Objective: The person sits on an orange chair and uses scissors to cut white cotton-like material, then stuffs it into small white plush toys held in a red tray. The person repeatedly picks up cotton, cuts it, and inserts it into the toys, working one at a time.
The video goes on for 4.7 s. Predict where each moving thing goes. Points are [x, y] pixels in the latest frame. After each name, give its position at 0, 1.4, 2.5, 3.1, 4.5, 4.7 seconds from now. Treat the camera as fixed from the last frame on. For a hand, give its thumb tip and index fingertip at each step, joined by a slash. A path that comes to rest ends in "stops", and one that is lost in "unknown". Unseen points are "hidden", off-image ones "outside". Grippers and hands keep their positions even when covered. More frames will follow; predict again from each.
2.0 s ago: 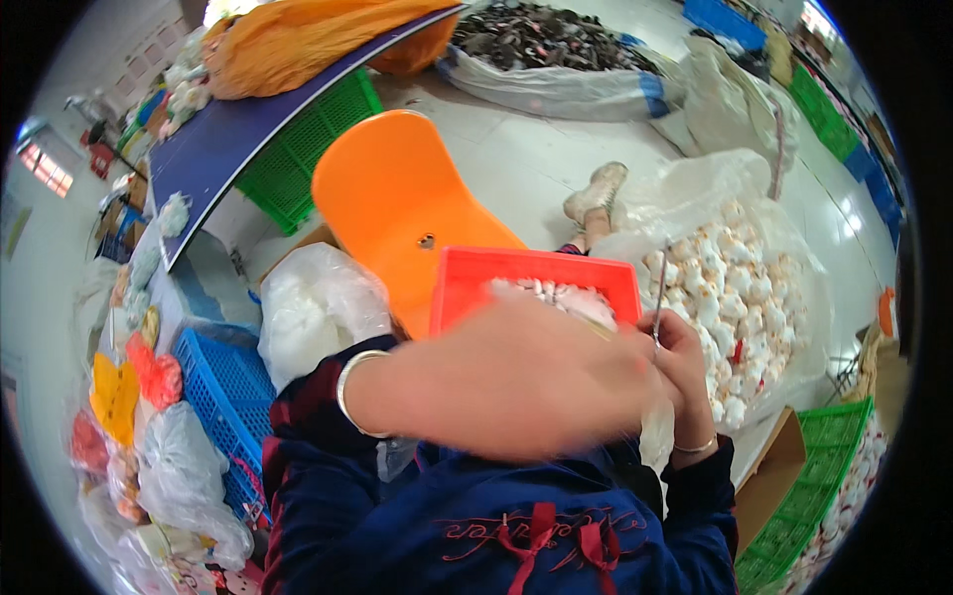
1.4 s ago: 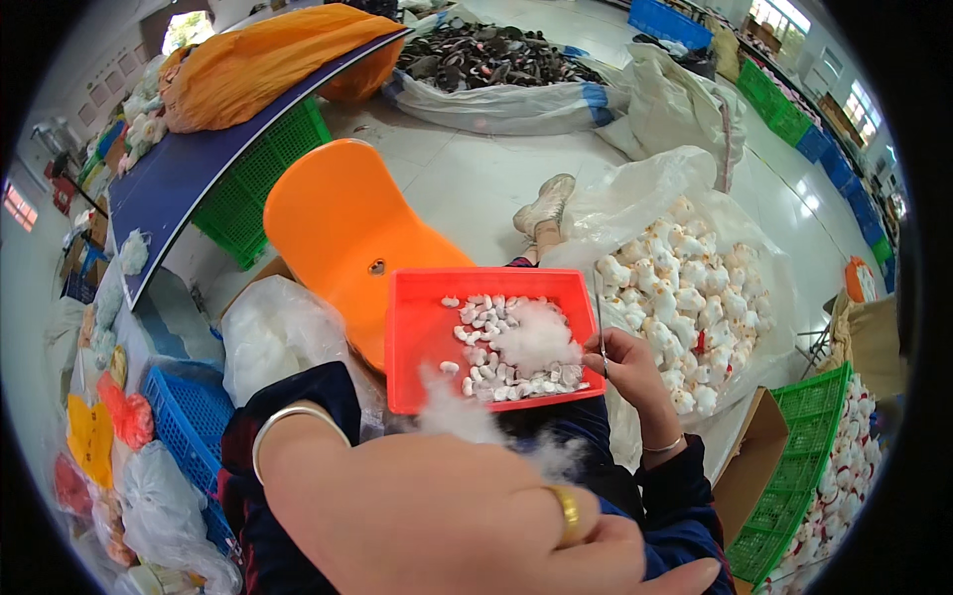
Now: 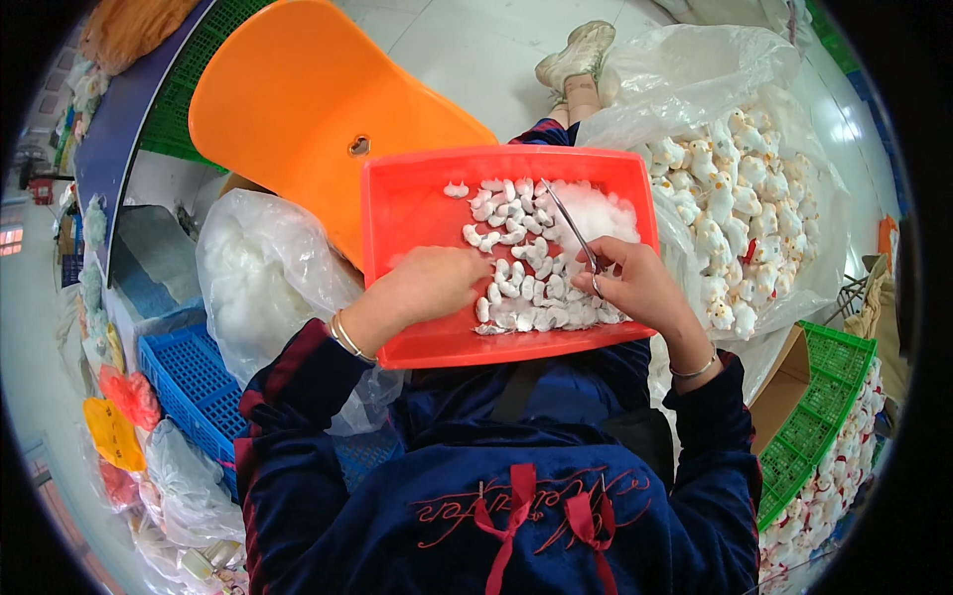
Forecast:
metal scissor-style forceps: [576, 235] [571, 262] [568, 277] [553, 293] [558, 301] [558, 317]
wad of white cotton stuffing: hidden hidden [431, 339] [453, 340] [460, 342] [463, 357]
small white plush piece: hidden [460, 248] [464, 255] [487, 271] [503, 276] [502, 296]
left hand: [471, 277]/[473, 266] [453, 263]/[443, 260] [462, 278]/[476, 269] [479, 265]/[482, 275] [496, 270]/[505, 273] [515, 293]/[525, 296]
right hand: [577, 280]/[584, 264] [608, 291]/[606, 275] [613, 304]/[595, 276] [598, 330]/[587, 297] [579, 353]/[588, 321] [579, 359]/[588, 328]

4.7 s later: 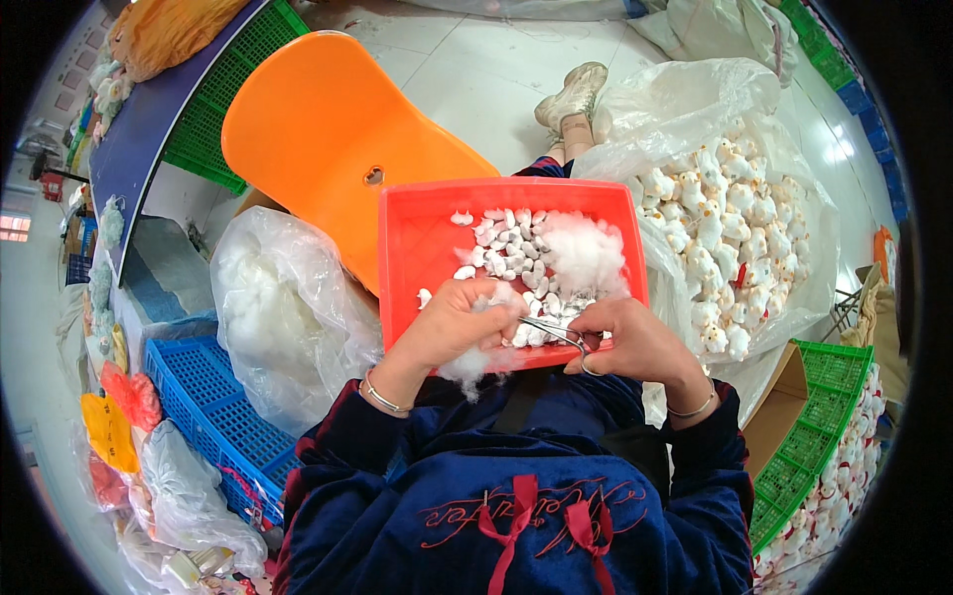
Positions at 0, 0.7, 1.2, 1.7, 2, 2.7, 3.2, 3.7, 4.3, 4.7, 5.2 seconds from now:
metal scissor-style forceps: [554, 332] [580, 325] [572, 335] [586, 318] [582, 313] [574, 330] [576, 313] [568, 312] stops
wad of white cotton stuffing: [468, 364] [416, 339] [454, 353] [452, 328] [457, 337] [467, 355] [470, 350] [478, 342] [481, 342] stops
small white plush piece: [503, 309] [429, 271] [509, 314] [484, 259] [487, 264] [508, 303] [507, 283] [510, 275] [515, 281] stops
left hand: [515, 306]/[524, 310] [457, 292]/[461, 283] [490, 308]/[490, 302] [469, 275]/[476, 274] [482, 284]/[488, 260] [501, 303]/[513, 298] [514, 287]/[517, 296] [507, 279]/[519, 274] stops
right hand: [574, 369]/[582, 341] [606, 373]/[612, 347] [608, 376]/[618, 352] [619, 365]/[627, 340] [621, 358]/[625, 335] [614, 376]/[623, 352] [620, 351]/[621, 324] [606, 361]/[605, 330] [604, 357]/[600, 334] [598, 362]/[598, 336] [593, 365]/[599, 341]

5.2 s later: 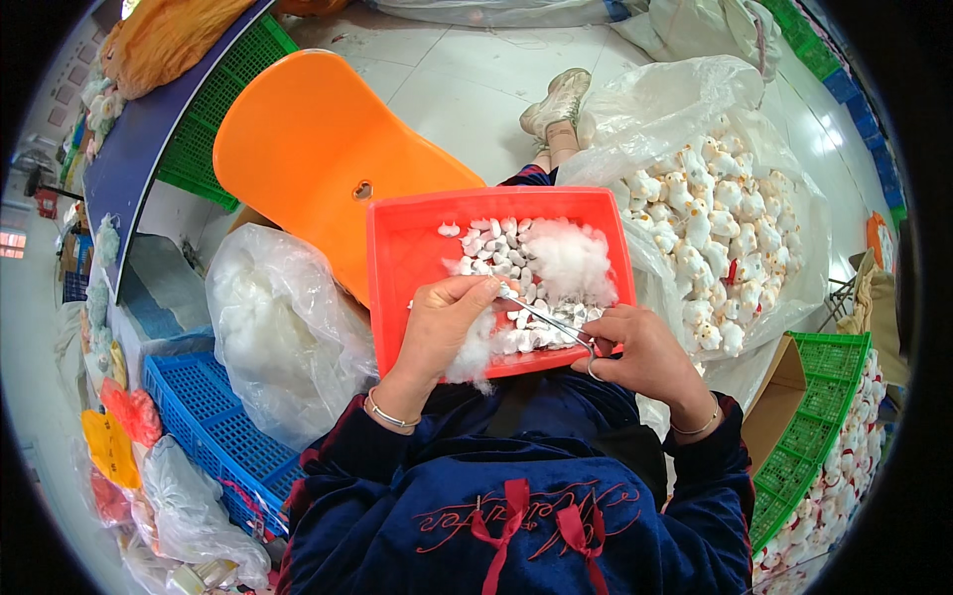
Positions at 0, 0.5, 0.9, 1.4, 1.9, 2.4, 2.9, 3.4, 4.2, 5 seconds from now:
metal scissor-style forceps: [549, 320] [547, 318] [542, 318] [544, 323] [549, 343] [570, 329] [563, 335] [569, 328] [559, 320] [545, 326]
wad of white cotton stuffing: [475, 353] [477, 357] [478, 351] [488, 347] [474, 374] [422, 343] [440, 350] [470, 355] [481, 348] [467, 354]
small white plush piece: [503, 289] [504, 291] [502, 287] [503, 293] [496, 318] [456, 280] [498, 304] [509, 298] [503, 285] [504, 303]
left hand: [494, 283]/[509, 283] [496, 286]/[513, 287] [494, 288]/[502, 282] [495, 298]/[497, 287] [518, 327]/[524, 325] [455, 289]/[465, 280] [472, 299]/[482, 290] [506, 298]/[512, 294] [500, 285]/[504, 282] [507, 300]/[511, 298]
right hand: [583, 368]/[587, 343] [579, 368]/[581, 337] [566, 369]/[577, 343] [558, 378]/[576, 347] [566, 386]/[587, 359] [590, 382]/[610, 359] [593, 381]/[609, 355] [600, 377]/[607, 346] [579, 375]/[589, 340] [573, 367]/[574, 337]

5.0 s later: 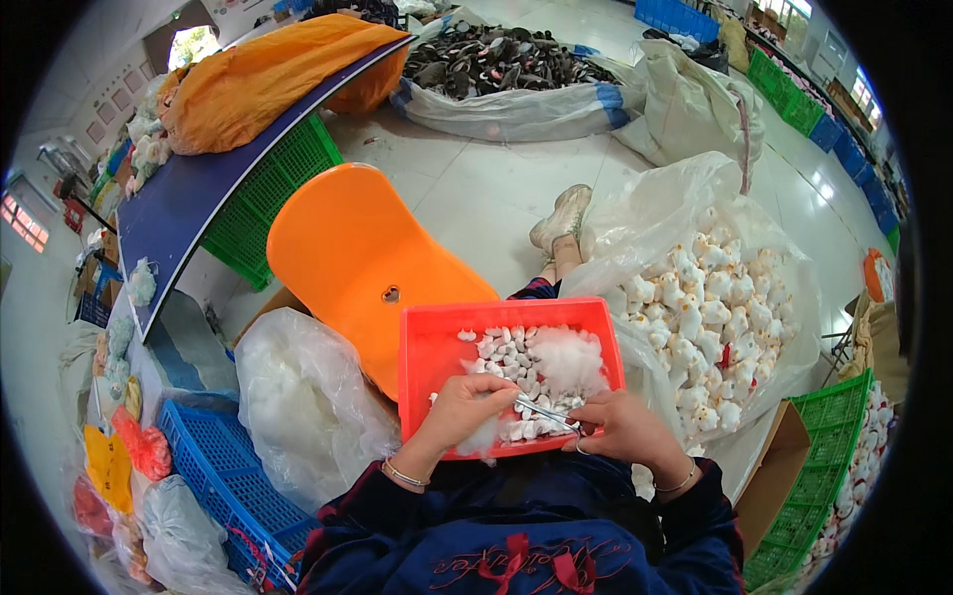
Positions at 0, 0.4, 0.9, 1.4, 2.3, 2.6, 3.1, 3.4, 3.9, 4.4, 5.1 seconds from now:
metal scissor-style forceps: [546, 415] [551, 422] [537, 410] [521, 426] [550, 403] [556, 406] [553, 397] [575, 385] [560, 398] [562, 406] [562, 409]
wad of white cotton stuffing: [479, 437] [486, 442] [497, 427] [477, 408] [500, 399] [498, 401] [500, 397] [479, 417] [498, 411] stops
small white plush piece: [512, 396] [512, 400] [497, 372] [464, 351] [492, 377] [498, 374] [492, 374] [503, 373] [504, 380] [509, 387] [511, 386]
left hand: [514, 393]/[518, 392] [518, 399]/[521, 397] [498, 370]/[506, 376] [451, 349]/[467, 351] [493, 383]/[501, 379] [496, 384]/[503, 376] [496, 383]/[499, 374] [493, 376]/[501, 369] [503, 383]/[506, 389] [504, 388]/[510, 389] [506, 390]/[510, 393]
right hand: [571, 448]/[572, 423] [562, 457]/[573, 437] [541, 457]/[549, 438] [543, 462]/[539, 410] [576, 433]/[568, 407] [582, 437]/[572, 409] [572, 447]/[573, 393] [594, 421]/[595, 397] [591, 428]/[587, 402] [596, 435]/[584, 409] [592, 436]/[585, 410]

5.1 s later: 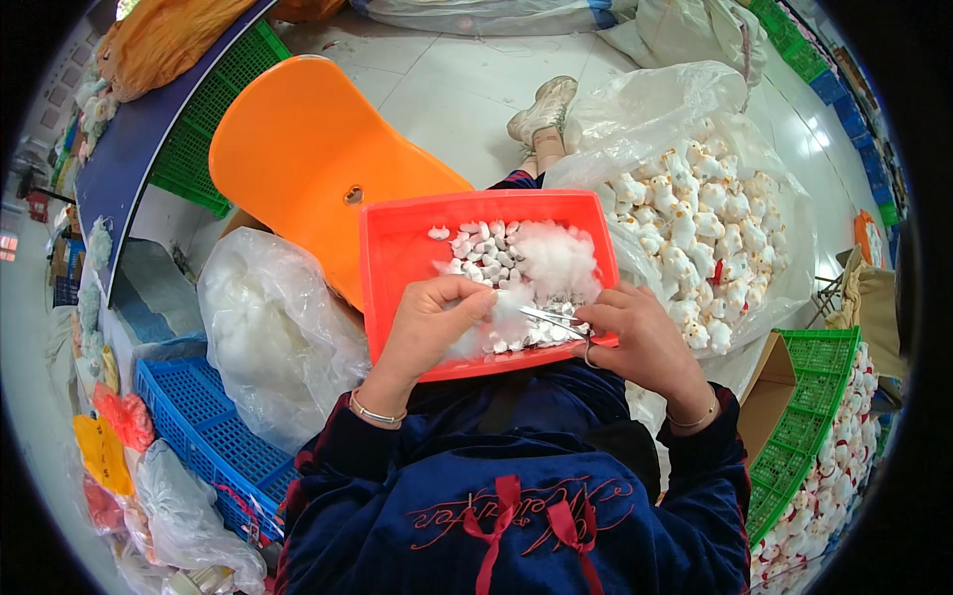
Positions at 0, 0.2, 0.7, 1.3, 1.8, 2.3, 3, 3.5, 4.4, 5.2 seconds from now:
metal scissor-style forceps: [552, 318] [552, 315] [553, 327] [556, 322] [556, 320] [556, 312] [556, 297] [543, 293] [533, 312] [550, 282]
wad of white cotton stuffing: [485, 327] [482, 330] [490, 337] [492, 337] [468, 319] [492, 336] [475, 328] [481, 330] [468, 318] [472, 328]
small white plush piece: [493, 292] [493, 294] [500, 306] [507, 305] [466, 263] [506, 293] [490, 275] [487, 274] [481, 250] [480, 262]
left hand: [486, 297]/[492, 300] [482, 296]/[487, 300] [495, 309]/[498, 312] [501, 315]/[504, 306] [465, 273]/[472, 272] [497, 296]/[505, 288] [488, 284]/[498, 280] [477, 273]/[485, 275] [465, 248]/[475, 250] [475, 269]/[486, 269]
right hand: [587, 352]/[578, 321] [588, 351]/[579, 322] [583, 354]/[574, 323] [589, 353]/[577, 325] [578, 378]/[581, 302] [589, 351]/[581, 317] [596, 334]/[587, 300] [586, 330]/[580, 284] [574, 360]/[560, 287] [586, 322]/[581, 288]

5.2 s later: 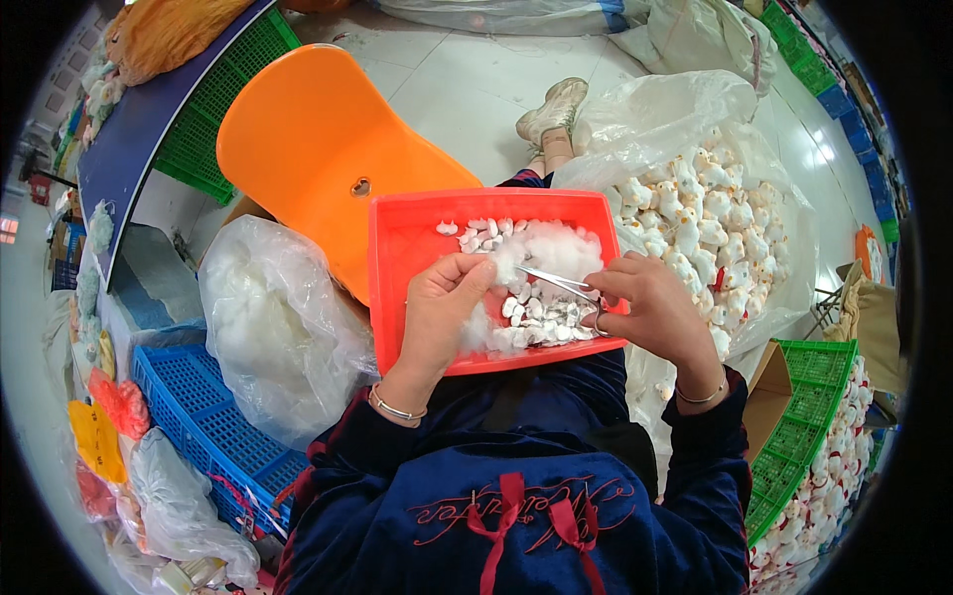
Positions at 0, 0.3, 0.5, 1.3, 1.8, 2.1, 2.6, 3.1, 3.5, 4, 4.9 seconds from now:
metal scissor-style forceps: [558, 281] [562, 290] [553, 297] [549, 296] [624, 256] [545, 287] [542, 292] [533, 290] [541, 294] [537, 285] [526, 288]
wad of white cotton stuffing: [479, 324] [480, 323] [490, 334] [491, 333] [471, 322] [473, 323] [488, 327] [475, 327] [489, 329] [475, 326] [507, 316]
small white plush piece: [490, 259] [493, 259] [508, 274] [507, 273] [482, 267] [484, 264] [500, 271] [492, 272] [504, 271] [494, 273] [510, 223]
left hand: [484, 266]/[495, 266] [486, 268]/[496, 265] [502, 279]/[508, 276] [501, 276]/[508, 276] [473, 268]/[481, 271] [473, 264]/[484, 267] [492, 269]/[500, 273] [481, 270]/[493, 267] [491, 266]/[502, 267] [478, 259]/[492, 265] [501, 284]/[492, 255]
right hand: [592, 323]/[589, 289] [597, 328]/[591, 295] [588, 334]/[580, 301] [586, 332]/[577, 297] [606, 345]/[605, 299] [586, 333]/[579, 272] [580, 328]/[570, 292] [575, 339]/[566, 289] [581, 335]/[573, 292] [569, 328]/[568, 283] [506, 336]/[516, 340]

